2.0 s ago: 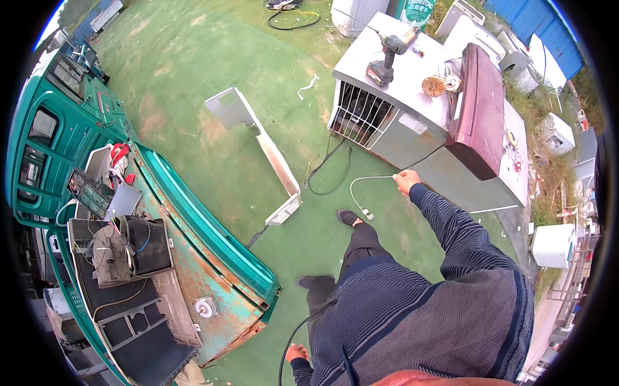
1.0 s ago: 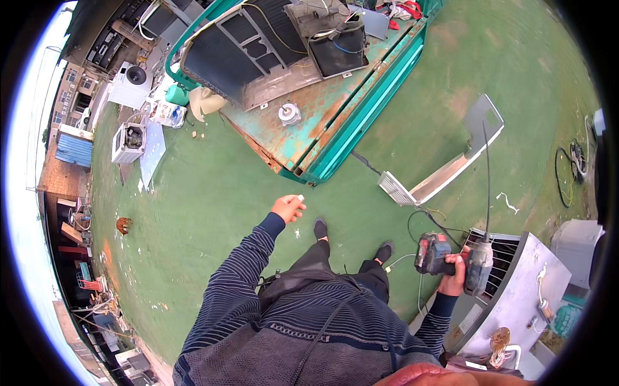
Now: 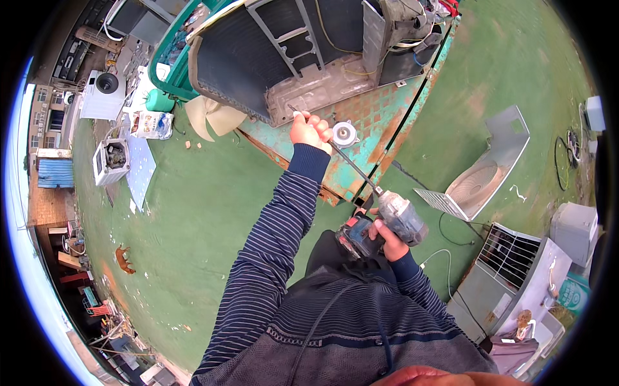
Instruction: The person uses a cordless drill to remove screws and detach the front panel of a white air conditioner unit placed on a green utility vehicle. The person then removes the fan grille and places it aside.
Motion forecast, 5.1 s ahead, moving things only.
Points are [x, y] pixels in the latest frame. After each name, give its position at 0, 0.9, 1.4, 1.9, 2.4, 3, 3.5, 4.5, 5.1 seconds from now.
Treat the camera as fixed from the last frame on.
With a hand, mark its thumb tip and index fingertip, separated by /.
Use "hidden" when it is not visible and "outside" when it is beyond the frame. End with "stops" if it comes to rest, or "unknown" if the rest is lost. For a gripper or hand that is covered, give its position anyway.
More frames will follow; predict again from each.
cordless drill with long bit: [385, 224] [333, 158] [327, 148] [328, 144] [330, 143] [333, 151] [325, 166] [309, 157] [312, 163]
left hand: [294, 112]/[307, 116] [314, 58]/[320, 56] [317, 53]/[319, 48] [316, 52]/[319, 48] [313, 51]/[317, 47] [309, 49]/[314, 50] [286, 67]/[290, 66] [290, 61]/[293, 58] [289, 60]/[295, 61]
right hand: [378, 222]/[374, 213] [339, 161]/[335, 157] [333, 152]/[329, 147] [334, 149]/[329, 145] [337, 148]/[331, 147] [337, 155]/[333, 153] [327, 171]/[324, 167] [316, 160]/[312, 159] [316, 167]/[313, 164]

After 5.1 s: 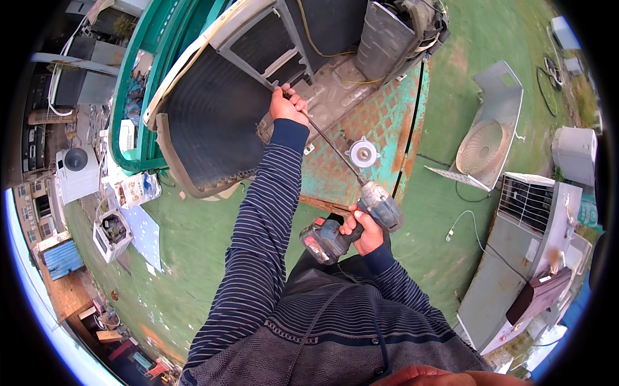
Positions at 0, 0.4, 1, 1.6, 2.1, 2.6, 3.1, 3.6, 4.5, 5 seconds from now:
cordless drill with long bit: [362, 220] [371, 220] [356, 211] [357, 215] [353, 214] [348, 214] [346, 214] [346, 216] [392, 216] [384, 198]
left hand: [277, 88]/[286, 88] [279, 112]/[286, 112] [286, 101]/[289, 99] [286, 100]/[292, 97] [284, 101]/[289, 97] [284, 98]/[290, 96] [285, 98]/[291, 95] [283, 96]/[291, 94] [297, 102]/[308, 102] [307, 86]/[313, 83]

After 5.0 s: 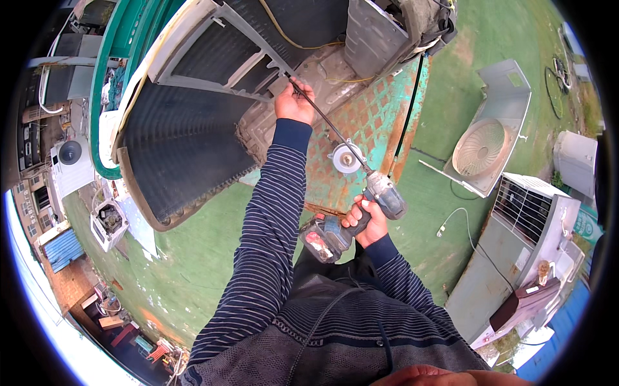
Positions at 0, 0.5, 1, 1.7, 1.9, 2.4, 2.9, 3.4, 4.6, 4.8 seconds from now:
cordless drill with long bit: [364, 211] [354, 208] [352, 209] [356, 211] [375, 222] [377, 242] [366, 210] [371, 207] stops
left hand: [287, 83]/[293, 80] [282, 80]/[289, 76] [283, 79]/[290, 76] [281, 78]/[288, 78] [282, 90]/[287, 91] [277, 168]/[280, 169] [277, 192]/[281, 194] [293, 209]/[296, 215] [332, 233]/[341, 227] [329, 231]/[337, 222]
right hand: [366, 202]/[358, 199] [357, 200]/[349, 196] [355, 201]/[347, 198] [358, 203]/[350, 200] [377, 216]/[369, 213] [372, 250]/[366, 237] [372, 215]/[358, 205] [385, 208]/[372, 194] [340, 150]/[358, 155] [340, 154]/[355, 159]

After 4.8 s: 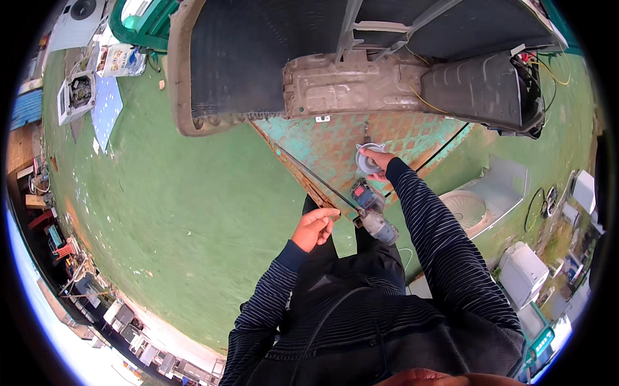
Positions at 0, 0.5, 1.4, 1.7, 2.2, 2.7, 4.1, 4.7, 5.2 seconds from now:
round silver fan motor: [369, 159] [367, 152] [379, 63] [379, 55] [377, 50] [375, 49] [375, 56] stops
small metal screw: hidden hidden hidden hidden hidden [333, 112] hidden hidden [281, 152]
left hand: [327, 217]/[338, 212] [328, 191]/[337, 182] [352, 95]/[351, 84] [356, 84]/[354, 73] [348, 80]/[346, 70] [337, 115]/[335, 105] [297, 209]/[304, 208] [255, 243]/[259, 243] [237, 249]/[240, 243]
right hand: [363, 150]/[368, 161] [362, 145]/[367, 156] [402, 62]/[369, 76] [396, 60]/[366, 64] [394, 57]/[362, 55] [401, 58]/[352, 51] [367, 195]/[355, 186] [278, 209]/[281, 211] [280, 155]/[284, 151]

